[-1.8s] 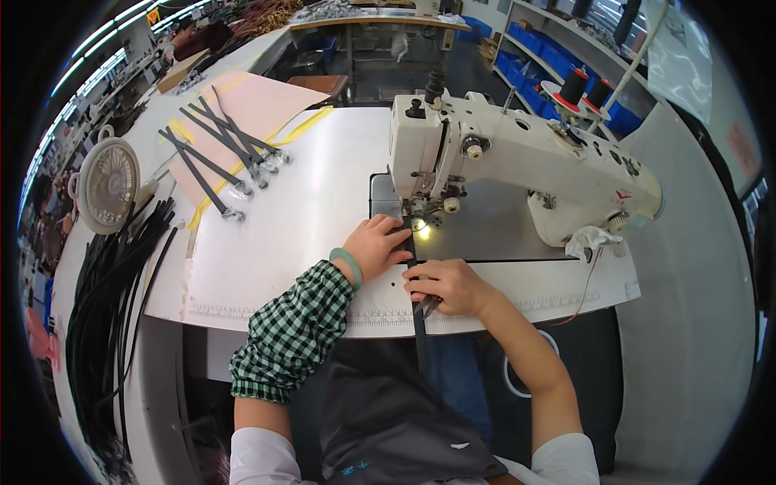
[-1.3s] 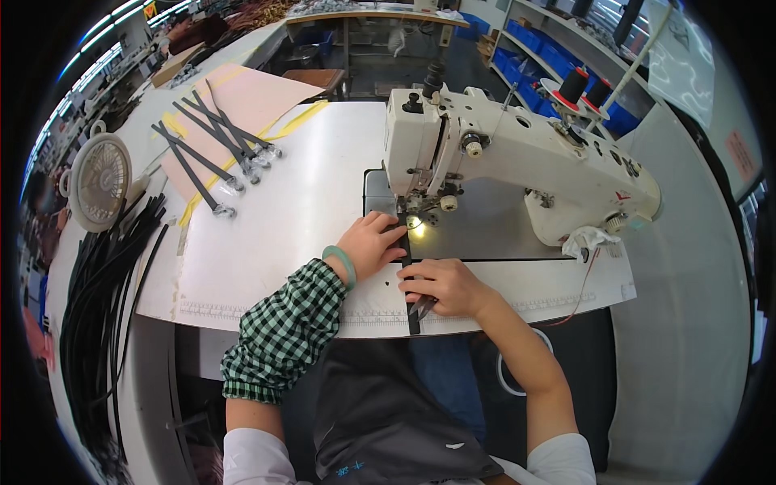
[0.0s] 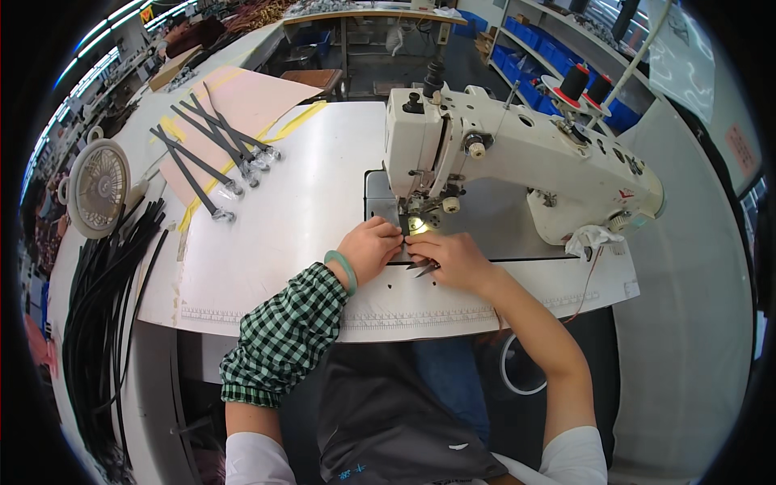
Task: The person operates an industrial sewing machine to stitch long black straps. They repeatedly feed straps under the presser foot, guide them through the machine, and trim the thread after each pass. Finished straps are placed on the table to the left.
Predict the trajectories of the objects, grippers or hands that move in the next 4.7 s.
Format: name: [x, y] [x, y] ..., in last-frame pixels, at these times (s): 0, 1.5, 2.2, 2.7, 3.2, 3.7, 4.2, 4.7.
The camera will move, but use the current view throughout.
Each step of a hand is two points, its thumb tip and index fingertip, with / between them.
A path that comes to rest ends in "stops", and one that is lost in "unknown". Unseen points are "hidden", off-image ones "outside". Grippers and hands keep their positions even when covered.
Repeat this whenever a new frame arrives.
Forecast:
long black strap with wrapped clasp: [404, 221] [378, 134] [337, 145] [330, 142] [335, 143] [335, 142] [325, 144] [327, 143]
left hand: [397, 250]/[401, 241] [395, 201]/[396, 193] [391, 219]/[390, 215] [389, 219]/[387, 213] [393, 219]/[392, 212] [393, 216]/[392, 211] [387, 215]/[385, 211] [383, 211]/[386, 205]
right hand: [428, 262]/[414, 252] [669, 209]/[665, 214] [662, 203]/[656, 207] [660, 201]/[654, 206] [667, 208]/[661, 208] [665, 210]/[660, 211] [662, 200]/[656, 204] [658, 210]/[651, 207]

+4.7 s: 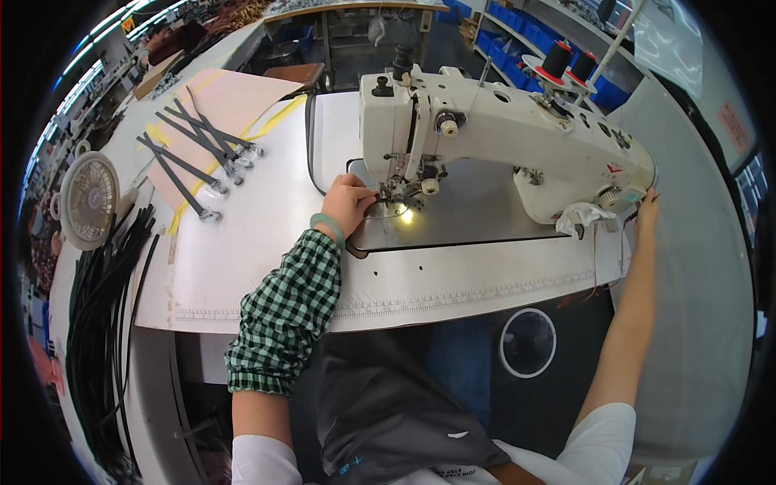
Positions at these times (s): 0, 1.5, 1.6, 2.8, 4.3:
long black strap with wrapped clasp: [309, 136] [319, 193] [318, 193] [317, 196] [401, 266]
left hand: [369, 199]/[372, 193] [392, 251]/[387, 210] [393, 251]/[386, 211] [394, 248]/[384, 221] [385, 241]/[390, 219]
right hand: [651, 187]/[644, 185] [657, 177]/[651, 181] [656, 177]/[650, 181] [658, 197]/[652, 194] [406, 295]/[407, 288]

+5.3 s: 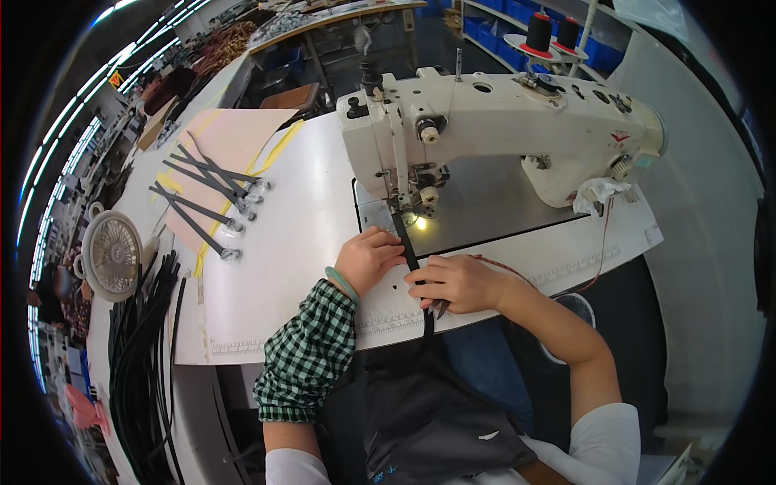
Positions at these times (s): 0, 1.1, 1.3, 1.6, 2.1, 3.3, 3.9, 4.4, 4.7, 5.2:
long black strap with wrapped clasp: [418, 276] [417, 273] [418, 272] [415, 264] [413, 254] [409, 246] [407, 244] [406, 240] [403, 233] [398, 220]
thread snips on red cord: [440, 308] [441, 307] [442, 307] [443, 307] [446, 306] [445, 306] [444, 307] [454, 310] [450, 294] [439, 259]
left hand: [401, 261]/[400, 248] [402, 259]/[399, 232] [402, 260]/[400, 233] [400, 260]/[400, 232] [406, 258]/[404, 231] [405, 261]/[403, 231] [403, 260]/[402, 232] [405, 260]/[402, 232] [403, 258]/[401, 235] [393, 241]/[400, 230]
right hand: [424, 307]/[424, 296] [425, 305]/[425, 295] [426, 305]/[425, 294] [428, 305]/[424, 295] [433, 302]/[423, 292] [431, 304]/[421, 293] [430, 307]/[421, 294] [443, 306]/[431, 301] [449, 291]/[429, 286] [436, 258]/[419, 252]

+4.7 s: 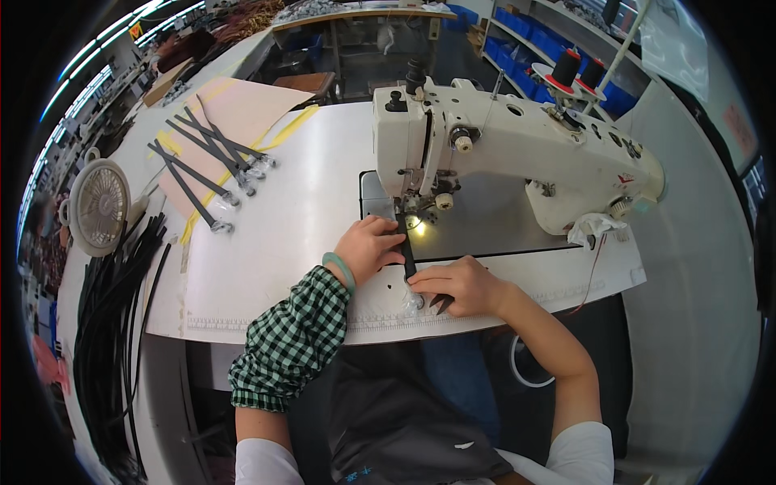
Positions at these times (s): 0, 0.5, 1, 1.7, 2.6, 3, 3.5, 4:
long black strap with wrapped clasp: [404, 235] [401, 221] [399, 217] [395, 220] [399, 214] stops
thread snips on red cord: [441, 302] [435, 266] [513, 257] hidden hidden hidden hidden hidden
left hand: [399, 259]/[400, 236] [391, 241]/[400, 232] [405, 245]/[404, 228] [396, 240]/[402, 228] stops
right hand: [440, 299]/[423, 291] [432, 265]/[417, 256] [512, 239]/[503, 223] [663, 170]/[666, 169] [667, 172]/[669, 174] [665, 190]/[659, 194] [668, 168]/[669, 172] [664, 175]/[659, 184]

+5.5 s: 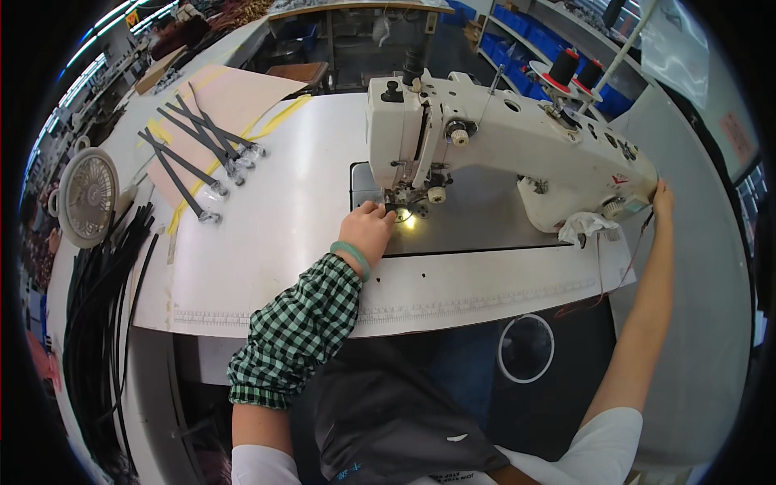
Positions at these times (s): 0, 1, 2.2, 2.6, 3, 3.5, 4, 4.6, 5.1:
long black strap with wrapped clasp: [389, 204] [384, 203] [359, 142] [359, 142] [359, 142] hidden hidden hidden hidden
long black strap with wrapped clasp: [173, 177] [173, 177] [173, 177] [202, 240] [376, 349] [395, 321] [387, 300] [384, 289] [397, 287]
left hand: [385, 225]/[388, 217] [383, 223]/[386, 214] [269, 193]/[273, 179] [321, 293]/[324, 278] [346, 275]/[354, 274] [362, 258]/[367, 223] [373, 248]/[384, 230] [369, 238]/[378, 218] [377, 235]/[391, 216]
right hand: [660, 177]/[658, 184] [651, 203]/[641, 198] [661, 213]/[655, 211] [454, 285]/[433, 274] [403, 392]/[395, 395] [401, 382]/[401, 378] [658, 203]/[653, 199] [649, 155]/[651, 162] [650, 155]/[651, 163]

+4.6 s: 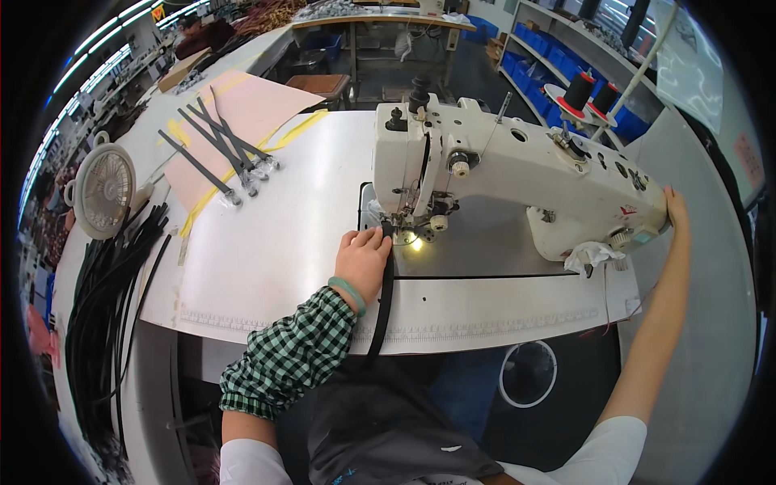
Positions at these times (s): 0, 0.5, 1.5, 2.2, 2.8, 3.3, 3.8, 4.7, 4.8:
long black strap with wrapped clasp: [384, 309] [397, 308] [401, 315] [398, 316] [396, 315] [395, 320] [392, 318] [390, 314] [399, 313]
left hand: [377, 257]/[387, 238] [385, 255]/[400, 237] [392, 254]/[400, 233] [393, 252]/[403, 232] [388, 254]/[400, 234] [389, 255]/[396, 241] [383, 249]/[396, 236] [388, 249]/[396, 235] [394, 250]/[402, 236]
right hand: [665, 184]/[666, 190] [665, 184]/[666, 191] [669, 219]/[667, 223] [666, 231]/[659, 231] [673, 200]/[671, 208] [671, 223]/[666, 222] [670, 192]/[672, 189] [669, 206]/[665, 213] [673, 226]/[667, 227]

